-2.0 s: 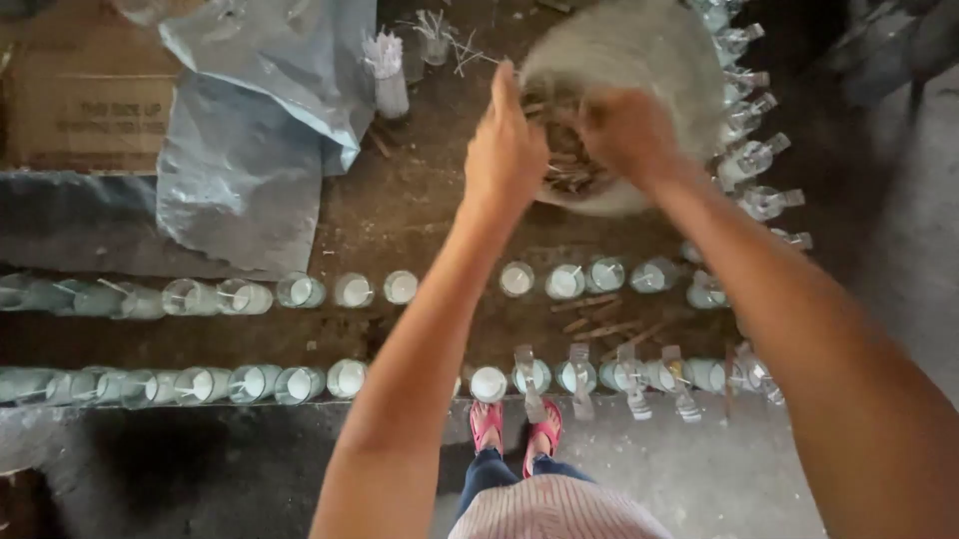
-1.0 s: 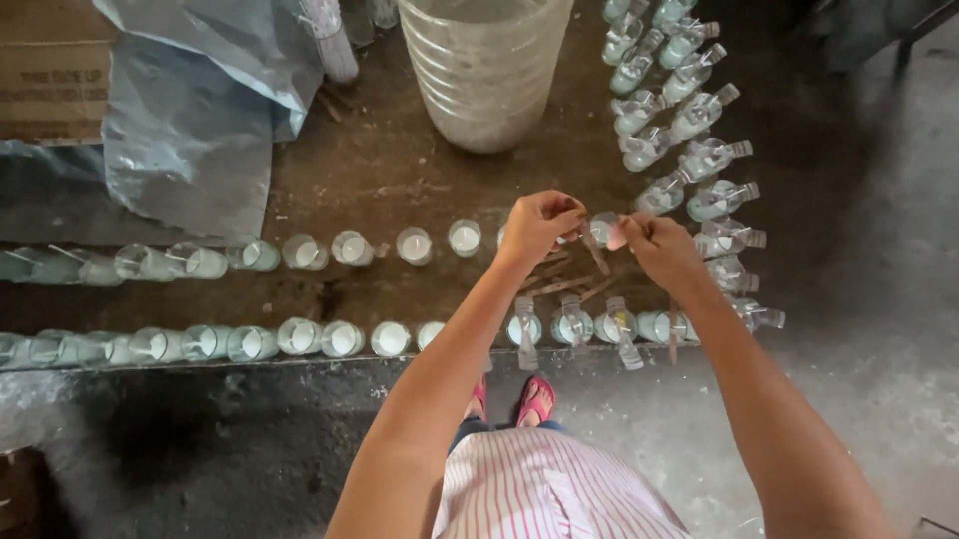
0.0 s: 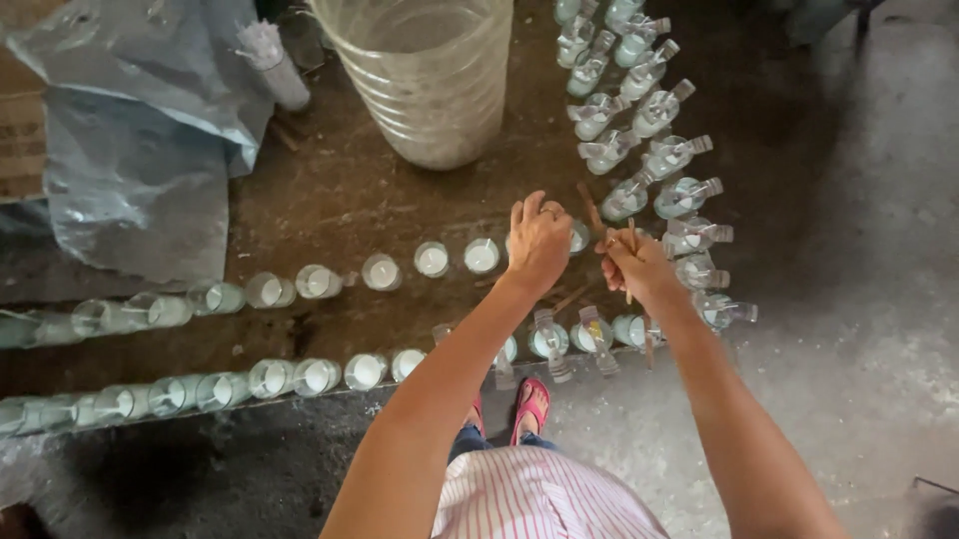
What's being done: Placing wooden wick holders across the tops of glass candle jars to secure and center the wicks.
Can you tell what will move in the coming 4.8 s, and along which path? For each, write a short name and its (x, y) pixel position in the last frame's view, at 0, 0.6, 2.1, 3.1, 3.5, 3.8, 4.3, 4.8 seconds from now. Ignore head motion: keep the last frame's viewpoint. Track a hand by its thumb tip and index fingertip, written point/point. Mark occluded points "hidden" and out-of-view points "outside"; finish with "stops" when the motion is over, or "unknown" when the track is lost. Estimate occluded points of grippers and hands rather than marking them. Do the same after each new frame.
flat wooden wick holder stick: (592, 214) (603, 215) (583, 217) (583, 239) hidden hidden hidden (558, 228)
flat wooden wick holder stick: hidden hidden hidden hidden (595, 240) (594, 245) (582, 240) (535, 230)
flat wooden wick holder stick: (629, 258) (638, 258) (613, 255) (610, 238) (609, 237) (609, 237) (607, 235) (570, 238)
left hand: (563, 233)/(561, 224) (586, 235)/(581, 232) (575, 233)/(575, 233) (576, 220)/(577, 228) (569, 223)/(568, 227) (568, 226)/(568, 222) (580, 227)/(580, 224) (506, 215)/(503, 199)
right hand: (610, 241)/(601, 250) (619, 243)/(612, 252) (592, 241)/(587, 250) (589, 246)/(587, 257) (582, 251)/(585, 265) (581, 257)/(583, 273) (581, 250)/(581, 260) (553, 258)/(551, 258)

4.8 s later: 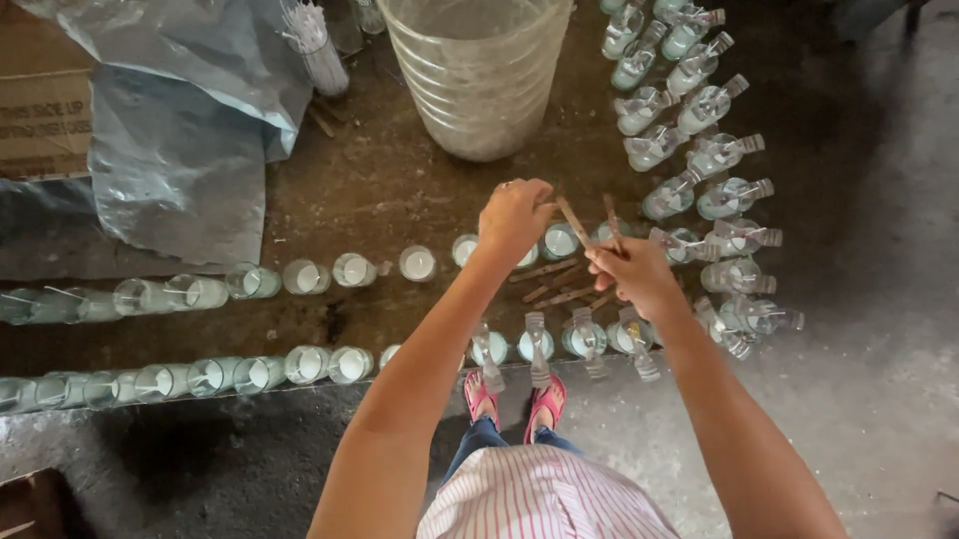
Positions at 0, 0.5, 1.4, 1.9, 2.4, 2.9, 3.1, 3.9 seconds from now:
flat wooden wick holder stick: (575, 226) (556, 225) (554, 235) stops
flat wooden wick holder stick: (623, 237) (590, 238) (554, 240) (535, 241) (531, 245) (523, 258) (523, 260) (514, 241)
left hand: (550, 210)/(547, 194) (521, 219)/(521, 209) (543, 213)/(545, 205) (522, 207)/(521, 195) (520, 211)/(520, 202) (513, 222)/(513, 216) (513, 221)/(511, 211) (466, 264)/(467, 246)
right hand: (596, 256)/(593, 255) (573, 253)/(573, 254) (557, 255)/(563, 243) (552, 257)/(545, 251) (549, 262)/(540, 255) (536, 272)/(527, 270) (537, 277)/(531, 273) (606, 288)/(614, 295)

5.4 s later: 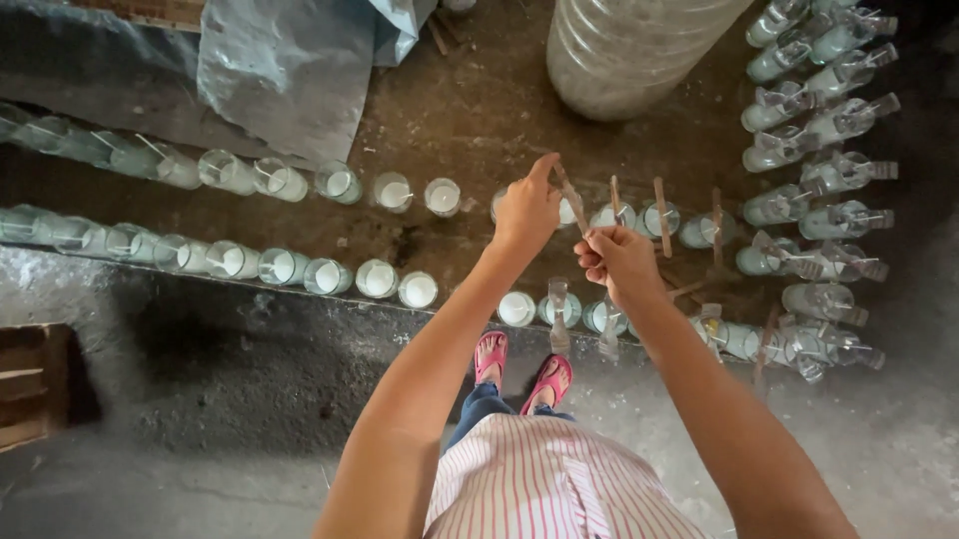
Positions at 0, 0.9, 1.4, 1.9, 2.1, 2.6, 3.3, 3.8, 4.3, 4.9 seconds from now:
flat wooden wick holder stick: (686, 289) (686, 289) (686, 289) (686, 289) (686, 289) (686, 289) (716, 286) (691, 293) (697, 294) (748, 270)
left hand: (552, 199)/(551, 161) (565, 213)/(565, 208) (570, 210)/(572, 205) (569, 211)/(568, 201) (568, 211)/(567, 202) (572, 219)/(566, 192) (568, 254)/(573, 242) (558, 274)/(564, 265) (558, 273)/(562, 263) (510, 245)/(515, 239)
right hand: (588, 235)/(588, 236) (588, 233)/(588, 236) (589, 235)/(588, 238) (583, 239)/(581, 241) (585, 243)/(581, 247) (682, 273)/(678, 274) (731, 298)/(724, 305) (713, 300)/(702, 295) (732, 303)/(728, 299) (794, 306)/(787, 300)

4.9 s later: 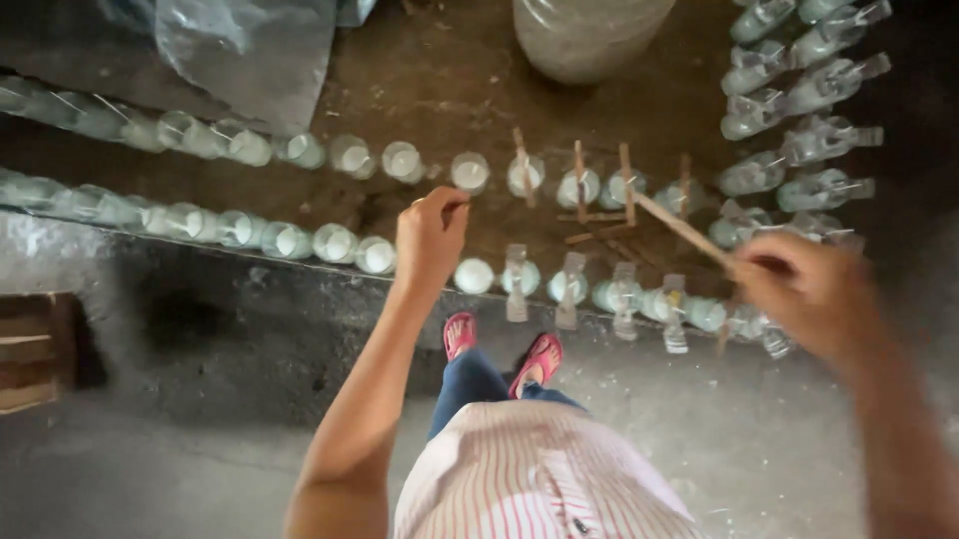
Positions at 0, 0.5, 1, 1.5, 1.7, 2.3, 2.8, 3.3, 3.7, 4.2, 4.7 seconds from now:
flat wooden wick holder stick: (682, 229) (485, 149) (481, 155) (476, 154) (476, 152) (477, 164) stops
flat wooden wick holder stick: hidden (654, 259) (654, 259) (654, 259) (654, 259) (654, 259) (684, 247) (691, 249) (470, 184) (418, 139) (408, 148)
left hand: (461, 208)/(468, 203) (482, 168)/(486, 162) (487, 170)/(486, 169) (475, 176)/(479, 168) (478, 184)/(477, 164) (459, 203)/(456, 182) (458, 214)/(453, 192) (411, 206)/(408, 184) (406, 167)/(405, 157) (415, 161)/(410, 168) (398, 159)/(404, 156)
right hand: (743, 272)/(737, 266) (516, 196)/(513, 196) (510, 201)/(507, 203) (497, 201)/(495, 206) (514, 208)/(521, 198) (697, 281)/(694, 278) (698, 283)/(699, 282) (737, 262)/(744, 261) (479, 217)/(488, 198) (427, 178)/(431, 172) (425, 186)/(431, 182)

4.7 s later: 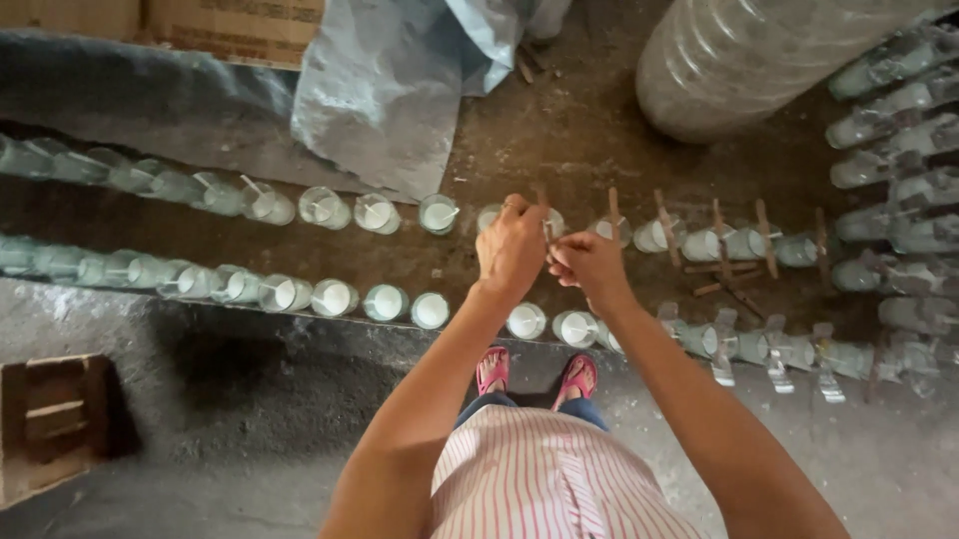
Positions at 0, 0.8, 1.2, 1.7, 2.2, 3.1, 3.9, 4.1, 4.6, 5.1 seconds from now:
small bunch of wooden sticks: (722, 279) (722, 279) (722, 279) (722, 279) (724, 276) (732, 283) (799, 291) (702, 276) (450, 190) (463, 193)
left hand: (536, 225)/(540, 221) (525, 245)/(527, 228) (524, 267)/(525, 251) (597, 281)/(601, 268) (613, 293)/(613, 279) (588, 300)/(587, 287) (622, 306)/(623, 292) (696, 314)/(685, 256) (485, 189)/(503, 194) (479, 206)/(482, 210)
right hand: (554, 247)/(555, 242) (809, 309)/(803, 304) (803, 303)/(804, 308) (765, 301)/(764, 302) (760, 297)/(757, 284) (754, 315)/(764, 303) (832, 311)/(826, 298) (724, 307)/(720, 292) (505, 253)/(500, 248) (523, 253)/(524, 243)

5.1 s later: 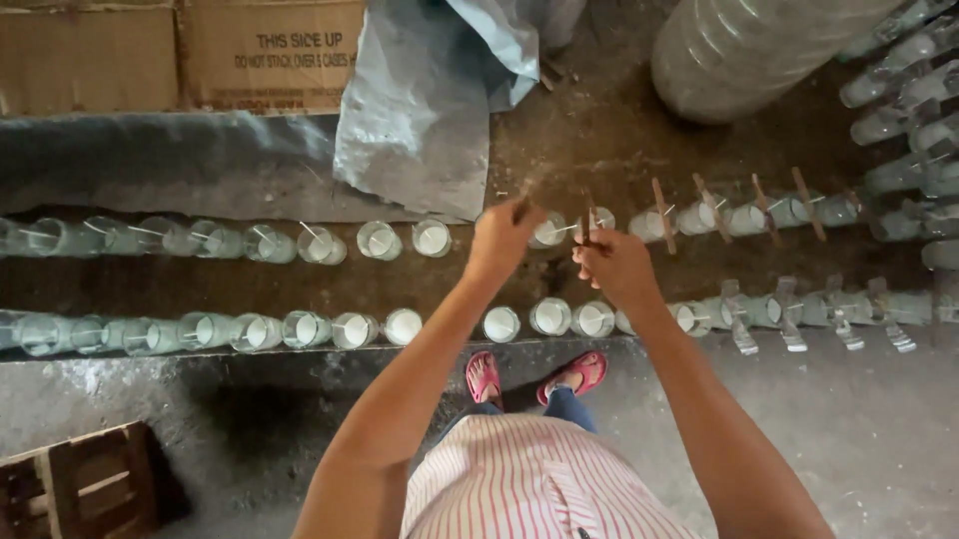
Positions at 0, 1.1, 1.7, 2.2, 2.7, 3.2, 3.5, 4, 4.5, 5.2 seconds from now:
small bunch of wooden sticks: (526, 202) (576, 217) (500, 209) (487, 217) (474, 228) (514, 211) (519, 216) (522, 217) (512, 211) (504, 200)
flat wooden wick holder stick: (583, 229) (569, 239) (548, 220) (536, 211) (518, 213) (529, 222) stops
flat wooden wick holder stick: hidden hidden hidden hidden hidden (524, 212) (515, 212) (516, 209) (505, 205) (492, 209)
left hand: (540, 213)/(539, 216) (564, 234)/(565, 228) (501, 232)/(502, 237) (491, 243)/(495, 247) (485, 250)/(501, 250) (505, 231)/(507, 227) (510, 231)/(509, 224) (510, 229)/(510, 223) (503, 227)/(502, 221) (492, 228)/(491, 223)
right hand: (586, 251)/(582, 241) (576, 248)/(566, 252) (561, 251)/(571, 245) (553, 229)/(556, 225) (527, 239)/(518, 230) (529, 246)/(521, 245) (525, 249)/(516, 245) (525, 243)/(517, 240) (518, 240)/(511, 241) (507, 243)/(504, 243)

